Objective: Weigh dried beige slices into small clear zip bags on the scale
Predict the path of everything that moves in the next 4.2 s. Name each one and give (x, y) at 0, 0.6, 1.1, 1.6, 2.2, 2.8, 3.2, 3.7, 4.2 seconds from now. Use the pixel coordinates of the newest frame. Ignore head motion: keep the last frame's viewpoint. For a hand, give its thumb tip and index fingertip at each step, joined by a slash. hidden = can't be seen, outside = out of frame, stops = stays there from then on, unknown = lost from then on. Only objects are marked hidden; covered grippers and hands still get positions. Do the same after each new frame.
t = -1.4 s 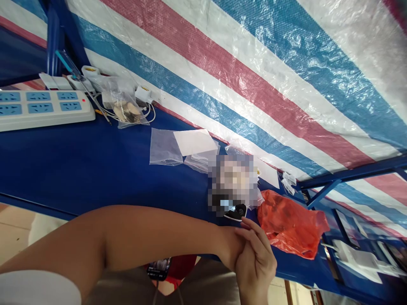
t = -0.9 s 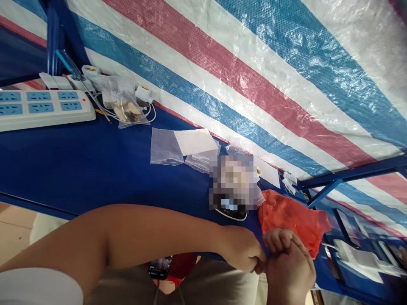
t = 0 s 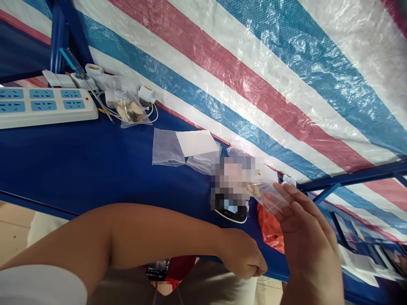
clear zip bag filled with beige slices: (259, 191) (240, 179) stops
left hand: (247, 271)/(248, 277) (252, 275)/(246, 277) (249, 276)/(240, 270) (249, 272)/(242, 268) unknown
right hand: (292, 200)/(286, 187) (271, 202)/(270, 195) (258, 221)/(272, 254) (254, 218)/(267, 246) (290, 251)/(278, 256) (256, 262)/(253, 246) (225, 246)/(217, 235) unknown

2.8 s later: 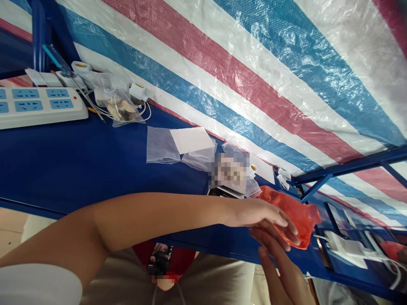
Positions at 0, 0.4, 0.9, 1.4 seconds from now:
left hand: (287, 236)/(294, 243) (293, 242)/(294, 252) (277, 223)/(281, 230) (249, 253)/(255, 258)
right hand: (251, 252)/(247, 237) (221, 239)/(213, 229) unknown

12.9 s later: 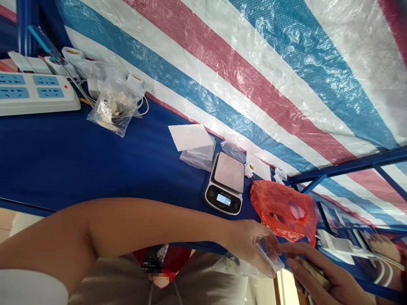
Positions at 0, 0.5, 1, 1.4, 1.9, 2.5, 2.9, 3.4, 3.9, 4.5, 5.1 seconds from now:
small clear zip bag: (247, 262) (247, 264) (247, 267) (245, 265) (247, 263) (247, 261) (247, 260) (256, 229) (239, 174) stops
handful of dried beige slices: hidden (295, 239) (300, 238) (286, 233) (300, 241) (287, 243) (284, 246) (317, 258) (292, 251) (265, 229) (269, 221)

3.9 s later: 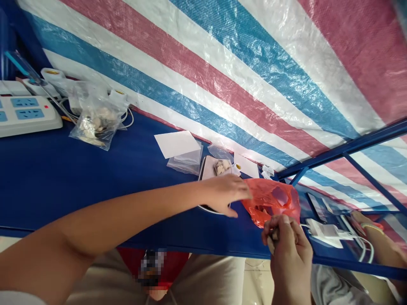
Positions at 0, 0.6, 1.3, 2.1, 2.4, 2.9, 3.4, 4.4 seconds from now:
handful of dried beige slices: (273, 239) (254, 224) (257, 216) (260, 234) (257, 224) (259, 228) (259, 225) (262, 226)
left hand: (238, 216)/(253, 203) (195, 143)/(177, 150) (199, 153)/(184, 156) stops
right hand: (280, 213)/(273, 226) (262, 207)/(257, 216) (251, 205)/(248, 208) (259, 226)/(261, 217) (251, 220)/(254, 214) (257, 222)/(255, 217) (257, 221)/(257, 220) (261, 226)/(265, 227)

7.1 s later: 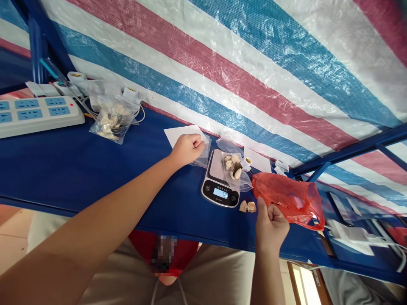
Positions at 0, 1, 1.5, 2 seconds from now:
small clear zip bag: (234, 171) (234, 171) (234, 171) (252, 174)
handful of dried beige slices: (237, 167) (237, 166) (246, 218) (245, 210)
left hand: (202, 145)/(191, 147) (209, 150)/(201, 154) (239, 165)/(239, 148) (243, 166)/(236, 161)
right hand: (260, 199)/(269, 224) (233, 167)/(241, 161) (245, 197)/(242, 198) (248, 190)/(244, 181)

